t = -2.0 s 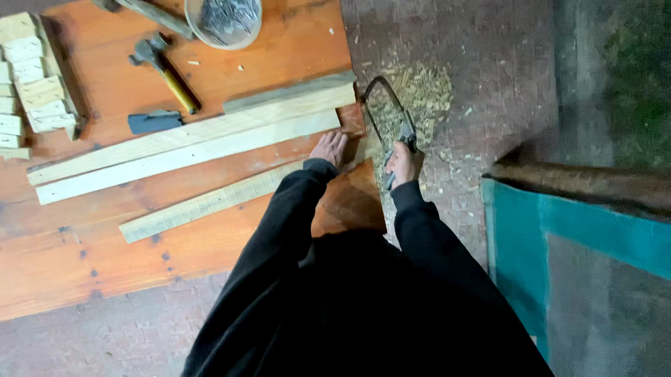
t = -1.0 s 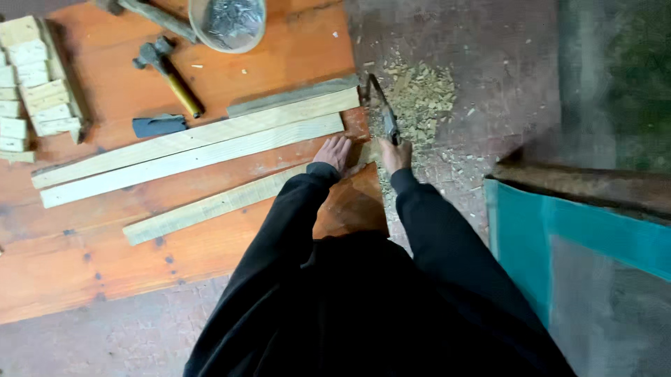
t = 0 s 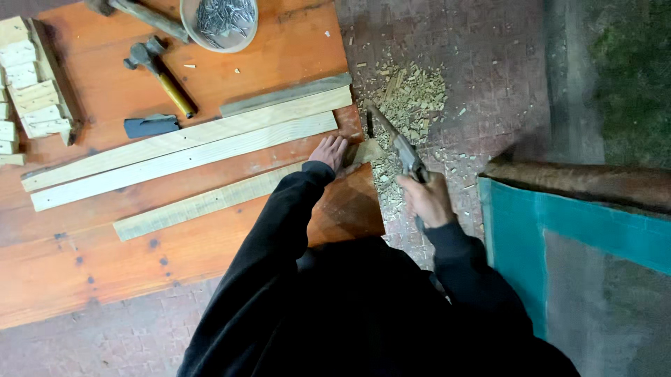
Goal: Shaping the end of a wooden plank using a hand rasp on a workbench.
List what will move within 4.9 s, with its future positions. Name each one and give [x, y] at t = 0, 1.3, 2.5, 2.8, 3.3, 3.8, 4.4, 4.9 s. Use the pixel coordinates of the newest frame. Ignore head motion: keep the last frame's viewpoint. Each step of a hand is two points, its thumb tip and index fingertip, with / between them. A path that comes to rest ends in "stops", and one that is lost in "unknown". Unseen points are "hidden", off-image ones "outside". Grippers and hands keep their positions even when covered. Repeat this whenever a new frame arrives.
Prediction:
metal-framed hacksaw: [402, 152] [396, 124] [393, 134] [413, 171] [384, 119] [401, 127] [412, 176] [386, 127]
left hand: [344, 157]/[346, 141] [352, 170]/[347, 139] [345, 157]/[349, 139] [344, 156]/[349, 138] [352, 173]/[349, 141] [349, 164]/[349, 140] [349, 174]/[346, 141] [349, 175]/[347, 143]
right hand: [399, 176]/[410, 198] [394, 128]/[400, 138] [394, 162]/[397, 177] [407, 209]/[418, 240] [379, 141]/[383, 150] [416, 140]/[409, 152] [412, 209]/[414, 233] [381, 158]/[385, 170]

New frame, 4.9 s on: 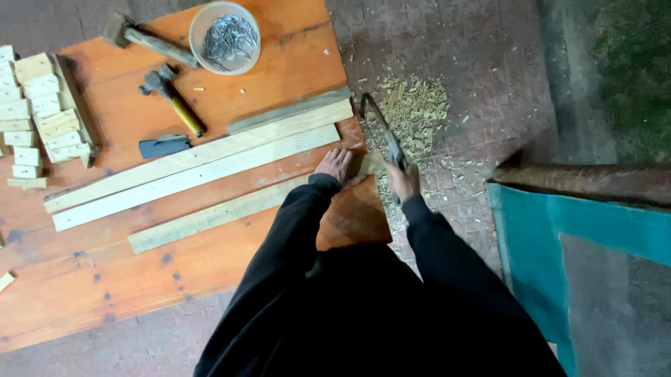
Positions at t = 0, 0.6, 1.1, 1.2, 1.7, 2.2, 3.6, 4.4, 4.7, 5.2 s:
metal-framed hacksaw: [387, 134] [400, 157] [409, 188] [408, 184] [402, 176] [390, 141] [411, 175] [393, 146] [384, 130] [399, 132]
left hand: [354, 183]/[351, 152] [352, 180]/[349, 153] [353, 178]/[351, 150] [353, 181]/[350, 151] [354, 181]/[350, 152] [346, 167]/[351, 151] [353, 180]/[349, 151] [354, 179]/[349, 150] [346, 165]/[350, 150] [349, 169]/[351, 148]
right hand: [383, 164]/[388, 175] [395, 186]/[402, 200] [403, 230]/[406, 246] [404, 226]/[406, 244] [400, 222]/[402, 239] [383, 172]/[388, 186] [407, 206]/[414, 230] [391, 174]/[398, 188] [378, 146]/[382, 165] [393, 150]/[395, 162]

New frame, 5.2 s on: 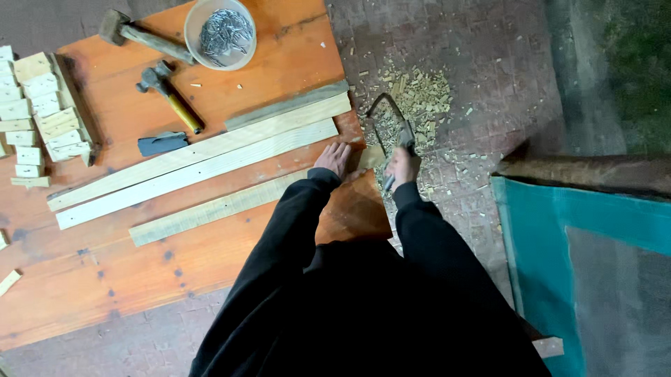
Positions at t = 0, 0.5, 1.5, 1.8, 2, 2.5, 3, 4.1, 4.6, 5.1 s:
metal-framed hacksaw: [399, 128] [401, 165] [392, 136] [405, 179] [389, 132] [398, 154] [400, 173] [400, 169] [406, 180] [404, 177]
left hand: [350, 166]/[352, 145] [355, 179]/[350, 145] [347, 161]/[353, 147] [356, 177]/[351, 149] [350, 165]/[352, 147] [353, 177]/[350, 149] [353, 180]/[350, 148] [360, 170]/[356, 149] stops
right hand: [394, 146]/[396, 158] [400, 202]/[407, 224] [385, 175]/[388, 191] [402, 221]/[405, 241] [385, 166]/[389, 177] [396, 192]/[398, 205] [400, 218]/[407, 237] stops

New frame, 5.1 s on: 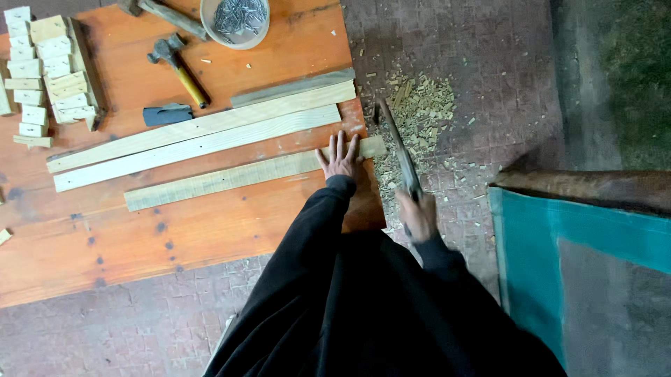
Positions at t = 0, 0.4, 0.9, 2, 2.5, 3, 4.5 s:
metal-framed hacksaw: [402, 155] [392, 121] [394, 121] [408, 124] [412, 131] [397, 143] [403, 171]
right hand: [396, 194]/[402, 211] [384, 151]/[386, 166] [391, 154]/[395, 163] [402, 143]/[410, 156] [408, 151]/[416, 163] [394, 179]/[394, 189] [397, 216]/[403, 233]

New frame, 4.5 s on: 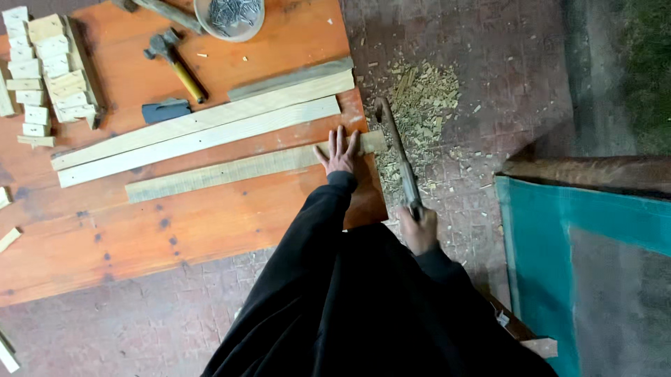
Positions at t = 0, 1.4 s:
metal-framed hacksaw: [403, 162] [391, 122]
right hand: [397, 208]/[403, 226] [385, 155]/[394, 163]

